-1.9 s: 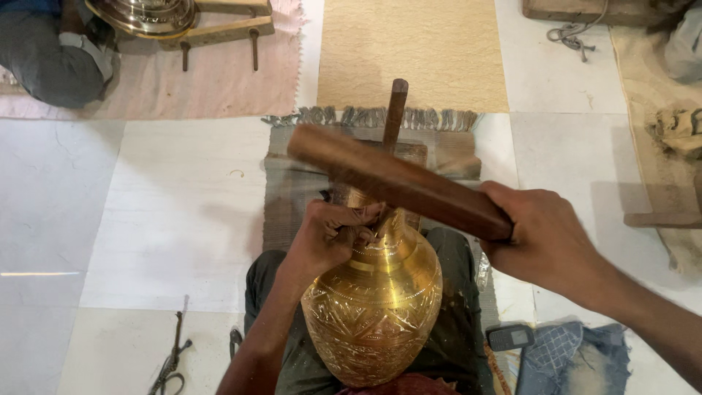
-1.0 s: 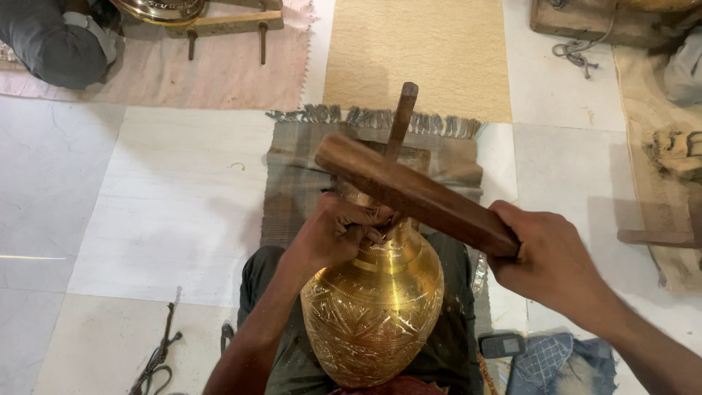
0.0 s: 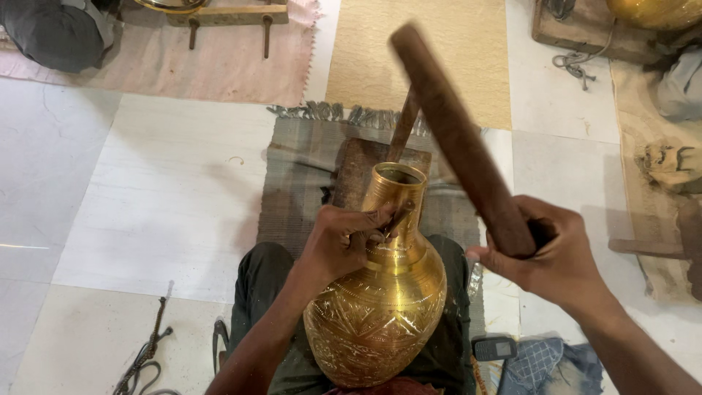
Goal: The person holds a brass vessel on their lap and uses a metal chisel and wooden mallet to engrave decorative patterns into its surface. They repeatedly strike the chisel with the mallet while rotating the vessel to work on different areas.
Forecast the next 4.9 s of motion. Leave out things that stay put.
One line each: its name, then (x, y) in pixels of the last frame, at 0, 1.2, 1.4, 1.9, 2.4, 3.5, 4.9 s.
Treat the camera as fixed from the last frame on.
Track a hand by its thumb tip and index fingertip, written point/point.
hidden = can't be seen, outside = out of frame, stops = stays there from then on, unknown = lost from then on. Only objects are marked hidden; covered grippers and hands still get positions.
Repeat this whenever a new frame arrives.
engraved brass vase: (376, 296) (367, 293) (365, 292) (361, 293) (358, 293) (393, 307) (397, 308)
wooden mallet stick: (463, 140) (469, 149) (451, 173) (437, 188) (415, 210) (419, 159) (416, 152)
small metal chisel: (397, 218) (398, 221) (397, 222) (394, 225) (381, 229) (406, 220) (409, 218)
left hand: (377, 234)/(392, 216) (366, 232)/(386, 222) (365, 234)/(380, 229) (370, 228)/(385, 223) (351, 227)/(369, 233) (376, 237)/(403, 204) (382, 239)/(409, 206)
right hand: (473, 256)/(491, 236) (475, 255)/(483, 233) (469, 254)/(483, 232) (472, 263)/(484, 242) (477, 282)/(480, 252) (497, 254)/(503, 221) (503, 247)/(495, 213)

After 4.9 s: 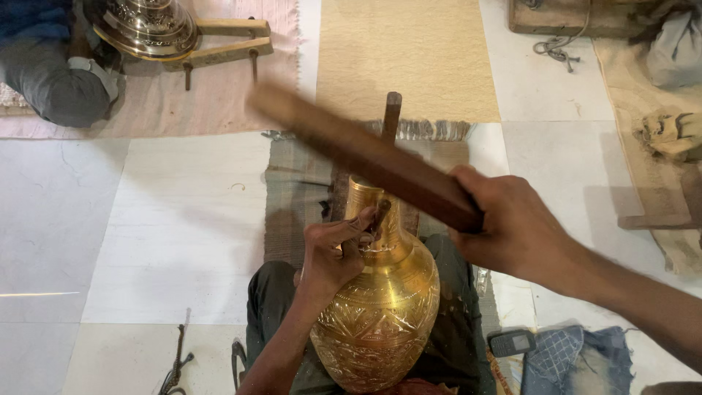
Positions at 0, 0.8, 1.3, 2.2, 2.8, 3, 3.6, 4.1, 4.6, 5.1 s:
engraved brass vase: (375, 302) (358, 294) (338, 289) (337, 290) (341, 287) (341, 286) (340, 285) (340, 281) (340, 279) (336, 275)
wooden mallet stick: (366, 157) (460, 211) (393, 164) (333, 171) (309, 116) (311, 135) (309, 116) (312, 132) (340, 171) (335, 124)
small metal chisel: (378, 217) (337, 202) (332, 210) (330, 210) (332, 204) (332, 204) (335, 204) stops
left hand: (358, 240)/(374, 206) (345, 217)/(347, 203) (329, 222)/(330, 191) (322, 225)/(332, 207) (329, 223)/(337, 205) (329, 221)/(337, 203) (328, 221)/(339, 205) (329, 220)/(339, 199) stops
right hand: (456, 232)/(443, 202) (441, 270)/(449, 253) (419, 249)/(431, 216) (415, 190)/(400, 180) (392, 180)/(393, 163) (393, 189)/(389, 171) (376, 178)/(381, 161) (384, 185)/(381, 166) (421, 197)/(415, 186) (407, 186)/(408, 172)

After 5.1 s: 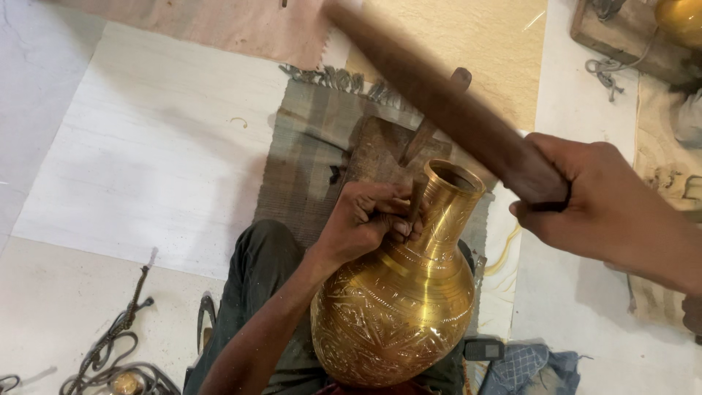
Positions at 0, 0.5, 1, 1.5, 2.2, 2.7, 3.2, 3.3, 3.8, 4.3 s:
engraved brass vase: (396, 295) (392, 293) (386, 290) (379, 290) (374, 287) stops
wooden mallet stick: (448, 108) (443, 166) (453, 161) (495, 123) (524, 153) (461, 176) (462, 170) (520, 120) (465, 189) (478, 177)
small metal chisel: (416, 203) (420, 200) (425, 204) (429, 208) (430, 206) (422, 211) (423, 212) (423, 212) (420, 215) (416, 215)
left hand: (392, 220)/(423, 202) (387, 218)/(421, 200) (389, 216)/(421, 197) (385, 219)/(422, 200) (398, 208)/(424, 199) (388, 207)/(422, 203) stops
right hand: (522, 217)/(527, 200) (535, 236)/(528, 210) (522, 242)/(520, 211) (542, 244)/(553, 220) (517, 234)/(530, 215) (532, 270)/(538, 245) (517, 258)/(529, 240) (509, 243)/(521, 213) (535, 291)/(543, 263) (529, 280)/(542, 256)

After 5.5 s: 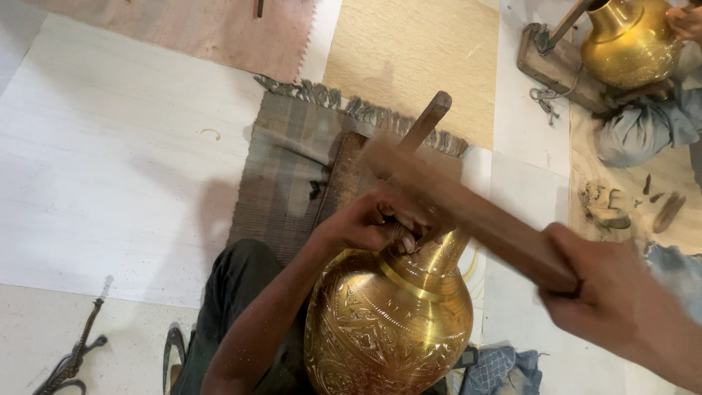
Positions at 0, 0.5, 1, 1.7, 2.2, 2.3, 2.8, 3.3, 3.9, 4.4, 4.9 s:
engraved brass vase: (392, 307) (391, 306) (390, 307) (390, 306) (435, 327) (448, 331) (456, 340) (460, 341) (456, 338) (454, 336) (459, 340)
wooden mallet stick: (468, 216) (495, 187) (463, 205) (478, 185) (539, 287) (555, 291) (508, 217) (474, 188) (466, 213) (469, 200) (542, 177)
small metal chisel: (431, 235) (434, 234) (425, 233) (425, 212) (475, 235) (466, 245) (451, 243) (455, 239) (454, 249) (454, 241) (414, 204)
left hand: (405, 228)/(427, 220) (409, 223)/(425, 220) (414, 226)/(429, 223) (418, 213)/(428, 201) (449, 257)/(476, 238) (441, 244)/(472, 243) (431, 250)/(463, 233) (430, 250)/(465, 227) (427, 249)/(466, 238) (428, 246)/(467, 233) (424, 227)/(429, 202)
right hand: (537, 291)/(551, 268) (541, 272)/(549, 248) (528, 281)/(535, 258) (521, 270)/(539, 251) (493, 334)/(501, 316) (499, 344)/(508, 326) (549, 310)/(552, 275) (598, 270)/(566, 235) (585, 273)/(566, 242) (591, 266)/(569, 241) (553, 291)/(553, 255)

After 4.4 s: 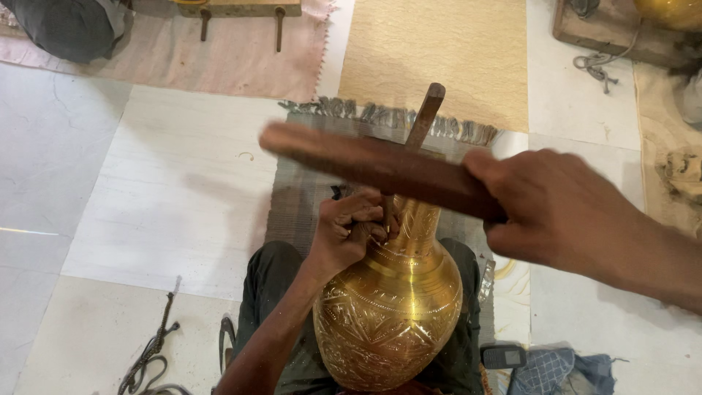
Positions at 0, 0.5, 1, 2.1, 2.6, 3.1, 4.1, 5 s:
engraved brass vase: (388, 301) (392, 304) (415, 310) (419, 304) (418, 301) (416, 301) (415, 303) (407, 308)
wooden mallet stick: (384, 172) (461, 142) (523, 308) (559, 243) (631, 219) (543, 247) (534, 240) (567, 233)
small metal chisel: (388, 214) (339, 183) (478, 215) (484, 233) (482, 231) (472, 237) (472, 236) (476, 230)
left hand: (369, 221)/(392, 204) (355, 203)/(350, 179) (456, 244)/(477, 205) (453, 264)/(483, 219) (452, 260)/(479, 217) (447, 260)/(478, 219) (442, 256)/(479, 223) (429, 256)/(467, 225)
right hand: (509, 223)/(491, 200) (488, 254)/(486, 218) (503, 343)/(516, 326) (592, 303)/(603, 252) (601, 290)/(632, 232) (592, 304)/(600, 249) (577, 303)/(596, 246) (570, 288)/(597, 239)

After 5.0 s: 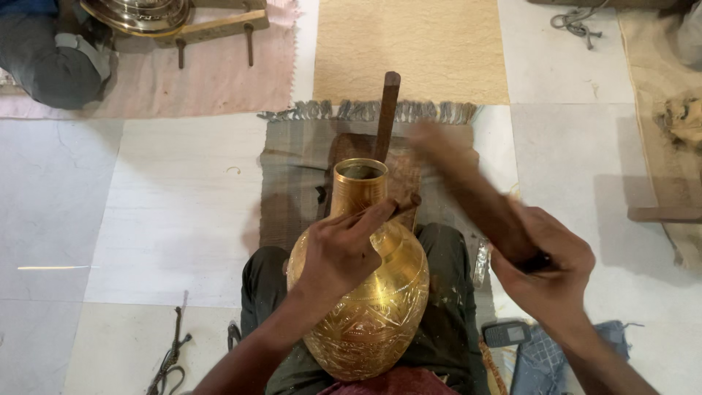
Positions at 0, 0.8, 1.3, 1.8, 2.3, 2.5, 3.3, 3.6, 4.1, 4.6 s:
engraved brass vase: (358, 290) (352, 294) (347, 300) (341, 303) (336, 301) (333, 301) (323, 304) (324, 303) (312, 302) (301, 294)
wooden mallet stick: (479, 197) (461, 212) (504, 210) (473, 227) (490, 239) (485, 241) (468, 245) (474, 258) (432, 254) (458, 265)
small metal chisel: (403, 206) (395, 208) (398, 213) (389, 214) (382, 210) (383, 215) (365, 219) (362, 218) (340, 224) (329, 217)
left hand: (364, 237)/(390, 203) (359, 231)/(388, 200) (360, 229)/(385, 204) (365, 231)/(377, 206) (353, 226)/(372, 205) (360, 225)/(373, 207) (357, 238)/(359, 208) (335, 227)/(351, 208) (321, 223)/(336, 211) (320, 234)/(316, 213)
right hand: (493, 250)/(502, 199) (499, 261)/(495, 207) (498, 271)/(508, 216) (495, 280)/(496, 232) (495, 285)/(512, 230) (497, 291)/(512, 238) (489, 295)/(508, 244) (489, 308)/(489, 254) (473, 299)/(473, 249) (448, 302)/(445, 253)

